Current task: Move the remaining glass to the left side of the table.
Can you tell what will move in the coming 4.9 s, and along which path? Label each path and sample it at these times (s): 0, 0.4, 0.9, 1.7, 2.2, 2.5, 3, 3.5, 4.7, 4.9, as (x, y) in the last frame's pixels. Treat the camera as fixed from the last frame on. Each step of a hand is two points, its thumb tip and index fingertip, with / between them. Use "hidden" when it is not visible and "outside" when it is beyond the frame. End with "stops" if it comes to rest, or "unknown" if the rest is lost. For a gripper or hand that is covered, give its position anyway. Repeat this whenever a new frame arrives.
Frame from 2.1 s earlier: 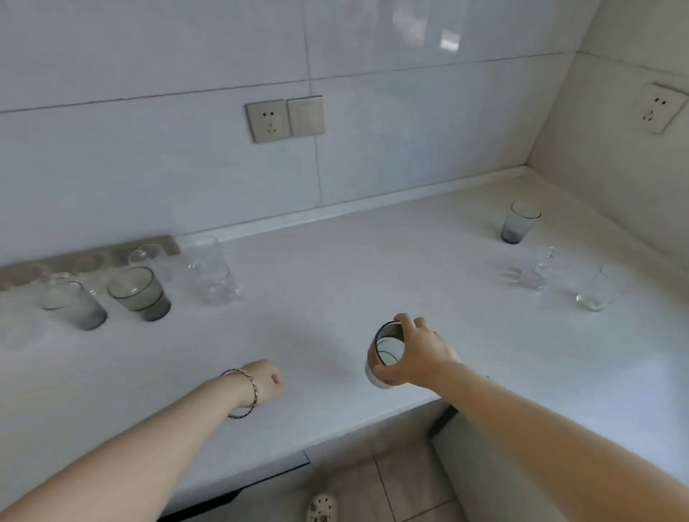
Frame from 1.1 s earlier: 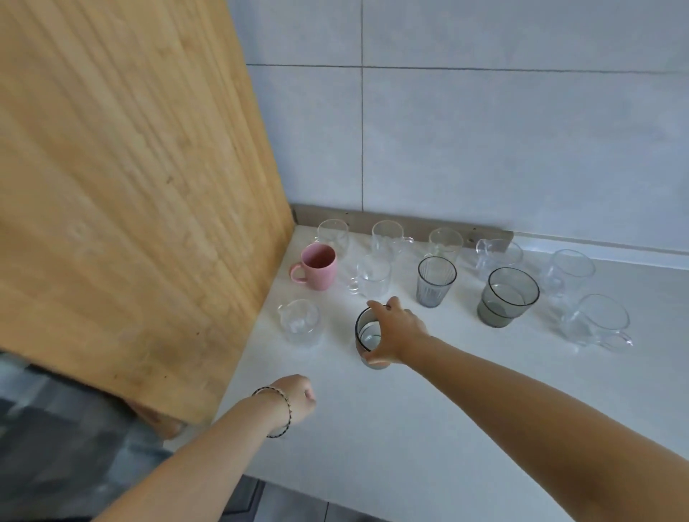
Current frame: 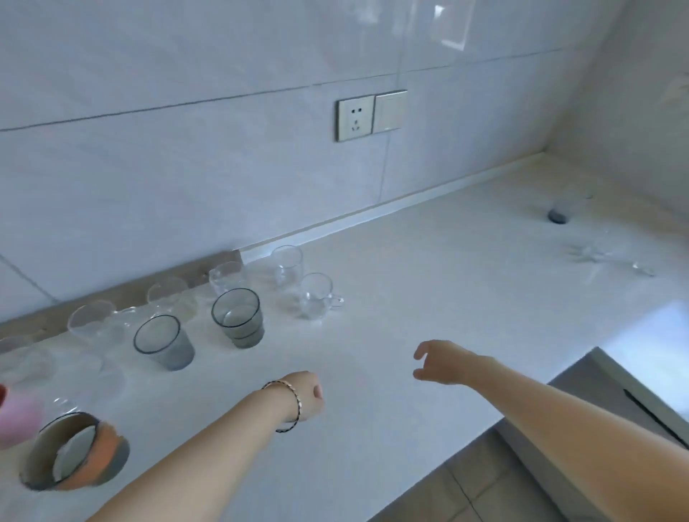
clear glass with red print: (646, 258) (646, 258) (646, 258) (648, 293) (598, 323) (511, 341) (315, 377) (199, 391) hidden hidden
left hand: (315, 395)/(321, 401) (518, 329)/(522, 332) (574, 270)/(583, 266) (561, 265)/(563, 268) (515, 334)/(520, 338) (443, 405)/(462, 411) (221, 497)/(226, 499) (154, 508)/(159, 508) (467, 299)/(471, 302) (504, 281)/(506, 283)
right hand: (415, 371)/(414, 357) (631, 334)/(621, 326) outside (683, 267)/(673, 248) (659, 321)/(628, 288) (570, 351)/(532, 314) (323, 399)/(297, 354) (178, 410)/(177, 374) (576, 286)/(571, 284) (612, 242)/(613, 233)

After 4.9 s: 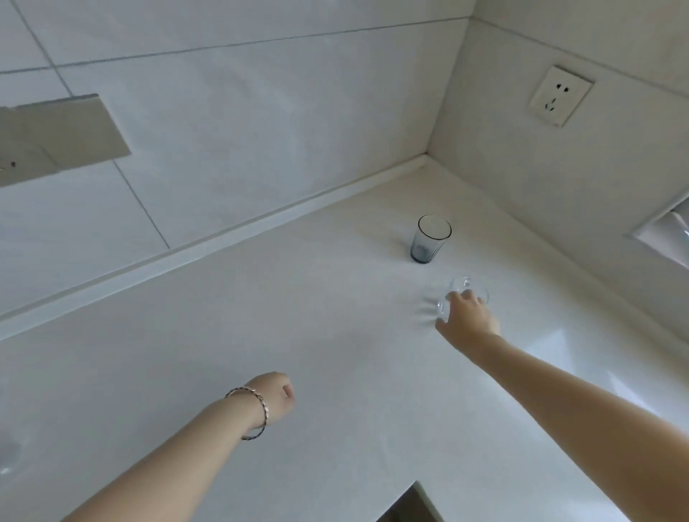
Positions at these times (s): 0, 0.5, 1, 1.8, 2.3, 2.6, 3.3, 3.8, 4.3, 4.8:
faceted clear glass mug: (463, 298) (453, 305) (306, 363) outside outside stops
blue-gray ribbed glass: (430, 239) (430, 239) (430, 239) (430, 239) (430, 239) (430, 239) (430, 239) (424, 241) (394, 288) (239, 419)
left hand: (288, 390)/(291, 394) (293, 378)/(296, 382) (158, 480)/(167, 483) outside outside outside (314, 389)/(319, 395) (334, 345)/(339, 349) (312, 367)/(317, 370) outside
right hand: (441, 316)/(449, 298) (453, 314)/(451, 279) (292, 392)/(289, 339) outside outside outside/(133, 514) (432, 346)/(432, 340) (422, 240)/(439, 211) (395, 294)/(397, 256) (220, 461)/(214, 388)

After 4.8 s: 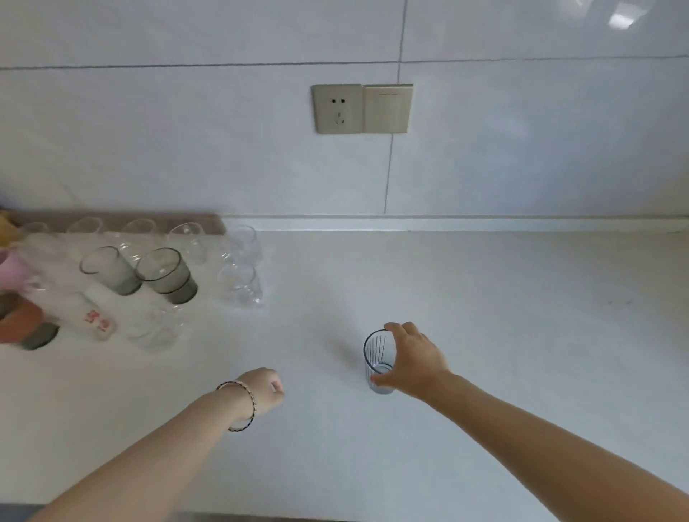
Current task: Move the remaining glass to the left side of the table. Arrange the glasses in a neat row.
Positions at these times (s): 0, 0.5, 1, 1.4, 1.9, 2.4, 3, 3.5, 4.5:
blue-gray ribbed glass: (381, 361) (220, 385) (216, 332) stops
clear glass mug: (88, 234) (88, 234) (88, 234) (88, 234) (88, 234) (88, 234) (70, 235) (78, 232) (77, 229)
left hand: (277, 390)/(280, 396) (42, 461)/(57, 458) (24, 431)/(27, 434) (28, 356)/(45, 355) outside (17, 248)/(41, 220) (42, 239)/(45, 217) (47, 232)/(35, 224) (76, 242)/(80, 212)
right hand: (370, 374)/(383, 322) (182, 404)/(217, 347) (181, 343)/(218, 309) (147, 306)/(165, 290) (63, 254)/(79, 247) (60, 240)/(73, 212) (42, 241)/(86, 222) (54, 235)/(95, 222) (102, 244)/(139, 215)

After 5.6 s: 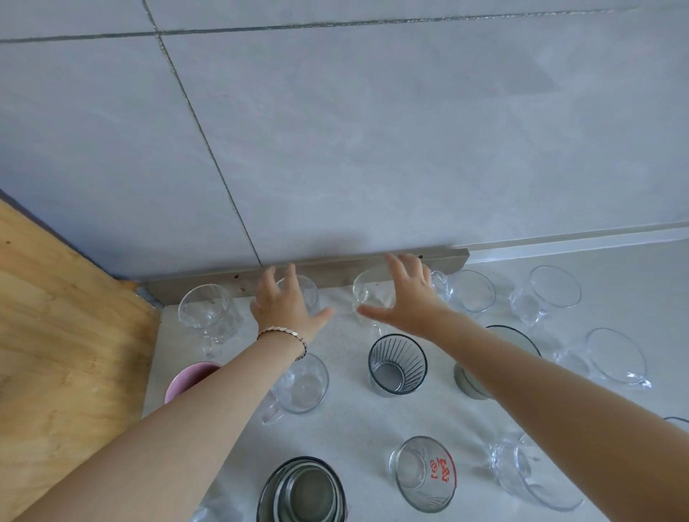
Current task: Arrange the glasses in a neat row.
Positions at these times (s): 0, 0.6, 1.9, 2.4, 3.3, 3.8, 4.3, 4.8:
pink ceramic mug: (194, 384) (194, 384) (194, 384) (194, 384) (194, 384) (194, 384) (210, 390) (214, 385)
clear glass mug with round handle: (465, 293) (449, 293) stops
clear glass mug: (545, 294) (545, 294) (538, 290) (504, 282) (516, 283) (524, 284) stops
left hand: (330, 309)/(290, 265) (401, 309)/(372, 263) (425, 296)/(423, 305) (394, 349)/(389, 348) (376, 363)/(364, 357) (239, 411)/(240, 406) (196, 434)/(180, 369) (226, 410)/(187, 358)
right hand: (361, 307)/(384, 250) (451, 315)/(429, 268) (547, 312)/(549, 260) (522, 304)/(498, 255) (530, 303)/(517, 251) (410, 380)/(395, 348) (262, 410)/(310, 342) (276, 425)/(307, 349)

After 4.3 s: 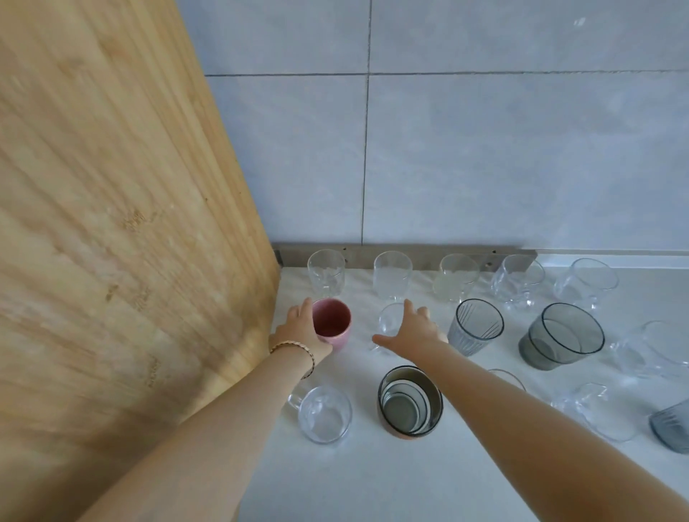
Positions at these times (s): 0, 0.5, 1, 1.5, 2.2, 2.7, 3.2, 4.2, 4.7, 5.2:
large smoky gray glass: (561, 336) (561, 336) (561, 336) (561, 336) (557, 339) (545, 333) (562, 338) (560, 339) (552, 340) (552, 340)
wide clear glass mug: (655, 349) (655, 349) (655, 349) (655, 349) (655, 349) (655, 349) (655, 349) (616, 347) (622, 351) (622, 351)
left hand: (327, 343)/(314, 301) (346, 333)/(316, 296) (344, 341)/(320, 306) (389, 323)/(367, 281) (501, 345)/(470, 300) (497, 348)/(465, 304) (575, 352)/(530, 289) (591, 359)/(545, 300) (581, 317)/(540, 293) (527, 289)/(505, 283)
right hand: (372, 337)/(406, 299) (381, 350)/(403, 304) (379, 347)/(396, 297) (458, 317)/(461, 290) (552, 363)/(564, 309) (530, 356)/(558, 316) (585, 368)/(608, 307) (604, 355)/(632, 327) (606, 297)/(632, 281) (586, 288)/(599, 262)

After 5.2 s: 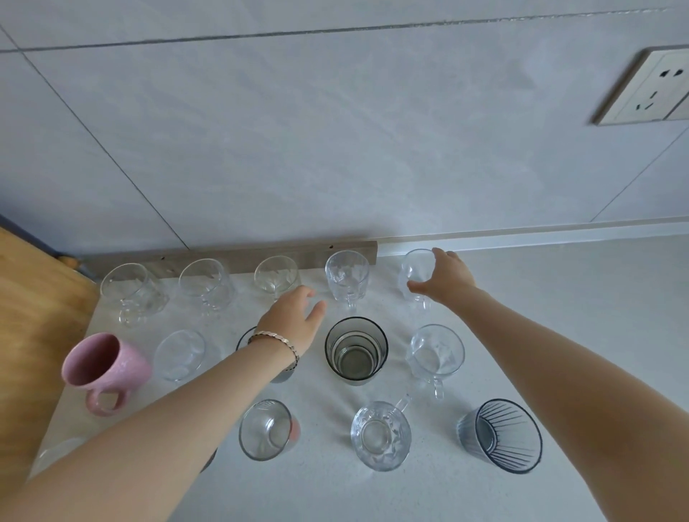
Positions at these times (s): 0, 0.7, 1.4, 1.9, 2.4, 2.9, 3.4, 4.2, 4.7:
brown glass with orange band: (205, 459) (205, 459) (156, 490) (141, 481) (116, 507) (133, 497) (131, 501) (139, 503) (139, 503)
clear glass with red print: (269, 430) (269, 430) (269, 430) (269, 430) (269, 430) (252, 457) (252, 478) stops
faceted clear glass mug: (380, 435) (380, 435) (380, 435) (380, 435) (380, 435) (380, 435) (380, 435) (385, 449) (380, 459)
blue-gray ribbed glass: (501, 436) (501, 436) (501, 436) (501, 436) (501, 436) (501, 436) (501, 436) (475, 453) (459, 461)
short clear glass mug: (59, 456) (62, 471) (65, 486) (58, 492) stops
left hand: (321, 298)/(312, 289) (105, 452)/(96, 421) (78, 508)/(54, 454) (82, 516)/(55, 464) (47, 482)/(27, 435) (164, 518)/(144, 428) (174, 519)/(144, 431) (375, 484)/(394, 423) (396, 496)/(377, 424)
right hand: (410, 283)/(434, 250) (227, 455)/(235, 398) outside/(143, 438) outside/(155, 426) (162, 514)/(186, 408) (229, 486)/(260, 416) outside/(286, 432) (460, 482)/(482, 415) (434, 486)/(470, 420)

